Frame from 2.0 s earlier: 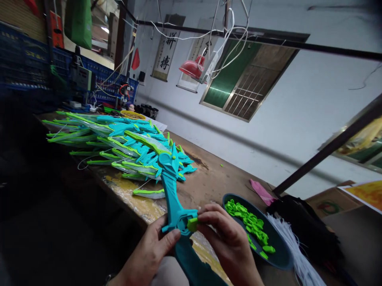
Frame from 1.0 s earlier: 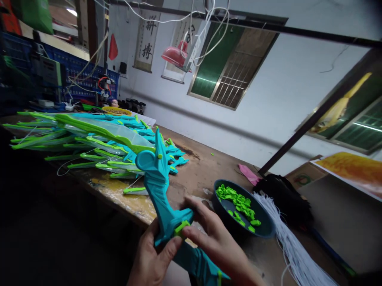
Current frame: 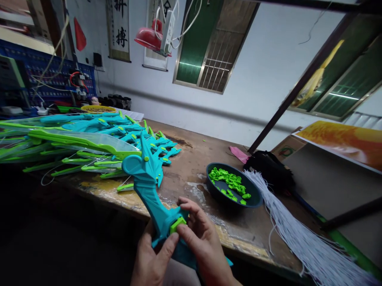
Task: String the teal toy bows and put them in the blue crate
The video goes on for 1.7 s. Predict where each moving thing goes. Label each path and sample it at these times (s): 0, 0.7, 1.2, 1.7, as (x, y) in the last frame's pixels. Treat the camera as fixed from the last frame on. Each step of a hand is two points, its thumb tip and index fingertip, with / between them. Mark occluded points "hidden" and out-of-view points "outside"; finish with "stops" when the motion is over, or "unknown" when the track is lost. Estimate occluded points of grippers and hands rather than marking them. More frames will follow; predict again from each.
teal and green toy bow: (168, 223) (172, 231) (165, 227) (165, 193)
small green plastic cap: (177, 225) (181, 231) (175, 231) (169, 193)
left hand: (175, 227)/(169, 217) (177, 234)/(171, 220) (170, 236)/(167, 229) (167, 189)/(164, 184)
right hand: (180, 226)/(182, 212) (182, 231)/(185, 217) (176, 235)/(178, 222) (271, 237)/(275, 247)

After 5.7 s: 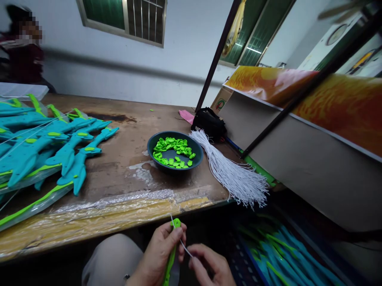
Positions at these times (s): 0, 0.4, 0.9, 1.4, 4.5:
teal and green toy bow: (171, 256) (170, 258) (175, 264) (178, 270) hidden
white string: (184, 248) (182, 236) (190, 243) (189, 251) hidden
left hand: (184, 228)/(187, 230) (178, 228)/(182, 222) (181, 235)/(187, 225) (186, 240)/(190, 228) unknown
right hand: (190, 256)/(184, 256) (186, 242)/(178, 240) (200, 248)/(200, 263) (196, 252)/(198, 272) unknown

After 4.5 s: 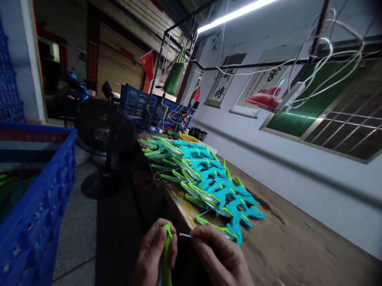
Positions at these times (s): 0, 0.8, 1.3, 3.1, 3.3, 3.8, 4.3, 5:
teal and green toy bow: (166, 258) (163, 251) (170, 251) (209, 285) (202, 282) (201, 284) (197, 284) (196, 285)
white string: (185, 235) (171, 252) (173, 252) hidden (217, 259) hidden hidden (211, 261)
left hand: (165, 226)/(173, 234) (156, 237)/(164, 251) (164, 235)/(174, 248) (219, 260)/(210, 270) (213, 253)/(206, 274) (213, 256)/(204, 265) (206, 253)/(200, 270) (207, 254)/(198, 275)
right hand: (194, 236)/(190, 241) (184, 250)/(179, 262) (184, 253)/(180, 259) (227, 266)/(223, 271) (223, 271)/(222, 279) (225, 267)/(223, 278) (227, 274)/(214, 262) (222, 267)/(214, 271)

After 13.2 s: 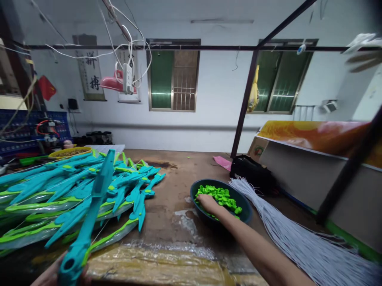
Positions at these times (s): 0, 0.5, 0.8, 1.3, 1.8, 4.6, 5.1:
teal and green toy bow: hidden (69, 263) (59, 279) (95, 272) outside hidden hidden
small green plastic cap: hidden hidden hidden (118, 270) outside hidden hidden

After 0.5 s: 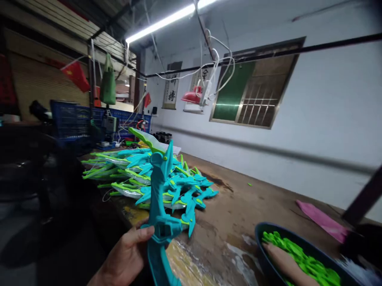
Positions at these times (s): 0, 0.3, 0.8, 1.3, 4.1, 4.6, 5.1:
teal and green toy bow: (162, 230) (158, 237) (181, 252) (183, 264) hidden hidden outside
small green plastic cap: hidden hidden (202, 268) (193, 275) hidden hidden outside
left hand: (157, 225)/(162, 220) (147, 237)/(154, 226) (177, 252)/(178, 231) (179, 269)/(181, 242) unknown

